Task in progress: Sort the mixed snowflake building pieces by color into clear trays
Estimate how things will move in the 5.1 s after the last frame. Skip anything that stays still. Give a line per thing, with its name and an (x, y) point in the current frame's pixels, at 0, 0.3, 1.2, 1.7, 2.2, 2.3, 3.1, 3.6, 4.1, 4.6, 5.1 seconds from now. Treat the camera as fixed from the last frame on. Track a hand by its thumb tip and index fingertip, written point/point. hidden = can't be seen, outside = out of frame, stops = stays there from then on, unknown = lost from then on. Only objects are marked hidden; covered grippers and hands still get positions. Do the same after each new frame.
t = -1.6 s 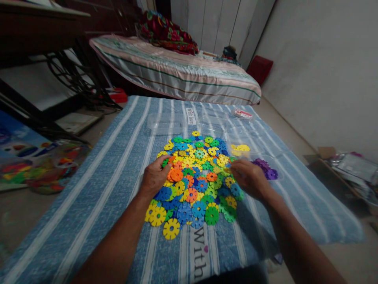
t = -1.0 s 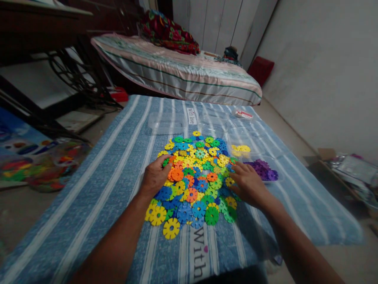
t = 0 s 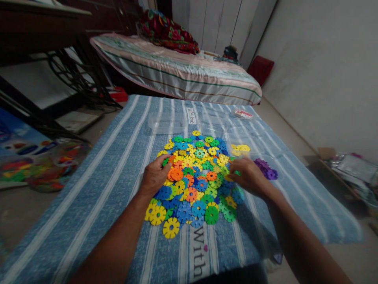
yellow snowflake piece: (229, 177) (239, 144) hidden hidden hidden hidden hidden hidden hidden hidden hidden
left hand: (170, 163)/(170, 157) (170, 163)/(171, 157) (170, 163)/(171, 157) (170, 164)/(170, 157) (172, 166)/(174, 161) (173, 166)/(175, 162) (176, 172)/(178, 164) (172, 167)/(174, 164) (172, 167)/(173, 163) (186, 182)/(182, 172) (174, 167)/(170, 177)
right hand: (229, 172)/(233, 176) (249, 146)/(248, 146) (229, 200)/(225, 201) (231, 208)/(228, 210) (199, 207)/(198, 210) (191, 209)/(189, 210) (200, 181)/(200, 185) (212, 167)/(213, 174) (211, 164)/(210, 169) (213, 163)/(212, 168) (214, 162)/(213, 167)

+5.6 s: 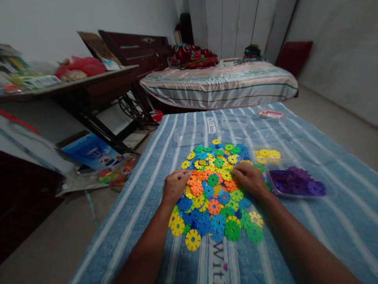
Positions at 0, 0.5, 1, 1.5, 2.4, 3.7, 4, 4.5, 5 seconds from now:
orange snowflake piece: hidden hidden (195, 178) (192, 182) (198, 165) (232, 133) (232, 133) hidden hidden
orange snowflake piece: hidden hidden hidden hidden (197, 183) (198, 183) (203, 171) (238, 132) (238, 132)
left hand: (190, 173)/(186, 183) (187, 173)/(188, 180) (190, 176)/(188, 182) (197, 188)/(194, 182) (200, 164)/(196, 170) (197, 187)/(196, 185) (204, 167)/(200, 171) (220, 153)/(219, 155) (210, 181)/(210, 180)

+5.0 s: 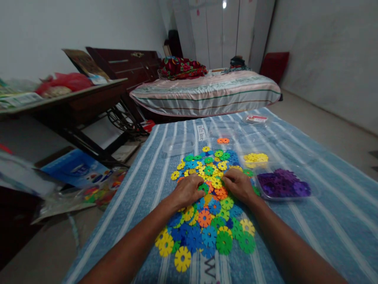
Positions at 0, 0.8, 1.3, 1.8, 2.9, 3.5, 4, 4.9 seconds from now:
green snowflake piece: (204, 189) (203, 190) (201, 189) (191, 170) (179, 144) stops
green snowflake piece: (209, 170) (209, 170) (209, 170) (209, 170) (209, 170) (190, 148) (182, 143) (182, 143)
left hand: (202, 192)/(201, 190) (200, 191)/(201, 191) (200, 188)/(198, 188) (189, 162)/(186, 162) (209, 174)/(207, 170) (188, 147)/(186, 150) (206, 160)/(205, 162) (206, 162)/(201, 162)

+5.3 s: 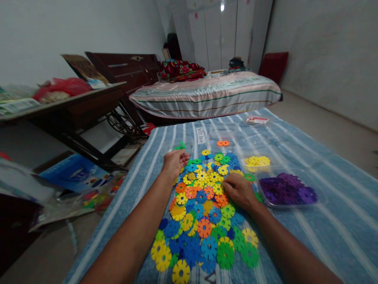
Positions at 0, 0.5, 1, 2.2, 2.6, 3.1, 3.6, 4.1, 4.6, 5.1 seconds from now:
yellow snowflake piece: hidden hidden hidden (214, 174) (213, 174) (224, 165) (251, 154) hidden hidden hidden
yellow snowflake piece: hidden hidden hidden hidden hidden hidden hidden (222, 168) (217, 165) (232, 157)
left hand: (186, 150)/(184, 152) (195, 167)/(194, 169) (202, 178)/(199, 178) (214, 174)/(214, 175) (213, 178)/(213, 177) (225, 163)/(222, 163) (221, 169)/(220, 169) (222, 172)/(219, 167) (216, 167)/(216, 165) (227, 158)/(226, 160)

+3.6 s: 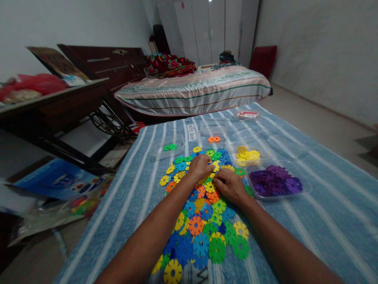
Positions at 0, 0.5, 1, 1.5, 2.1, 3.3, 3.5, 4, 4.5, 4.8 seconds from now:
yellow snowflake piece: hidden (213, 165) (208, 163) (221, 153) hidden hidden hidden hidden hidden hidden
yellow snowflake piece: hidden hidden hidden hidden hidden (208, 191) (208, 178) hidden hidden hidden
left hand: (212, 166)/(211, 166) (213, 169)/(211, 165) (207, 165)/(207, 162) (216, 156)/(216, 157) (209, 184)/(208, 187) (206, 192)/(203, 199) (202, 178)/(202, 184) (214, 169)/(216, 172) (186, 196)/(185, 199) (191, 199)/(189, 203)

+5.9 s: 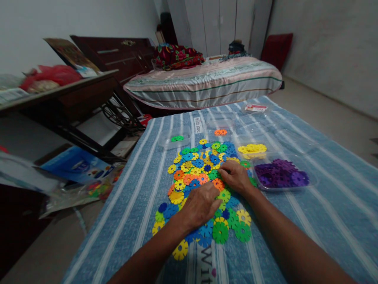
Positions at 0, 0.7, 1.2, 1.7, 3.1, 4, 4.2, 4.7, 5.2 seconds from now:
pile of mixed snowflake pieces: (204, 196) (204, 196) (204, 196) (204, 196) (204, 196) (204, 195) (205, 196) (207, 192) (207, 186)
left hand: (218, 200)/(216, 202) (171, 194)/(172, 191) (167, 183)/(166, 193) (176, 166)/(175, 174) (159, 235)/(154, 223) (186, 199)/(186, 190) (189, 253)/(191, 220) (204, 221)/(204, 200) (203, 187)/(203, 179)

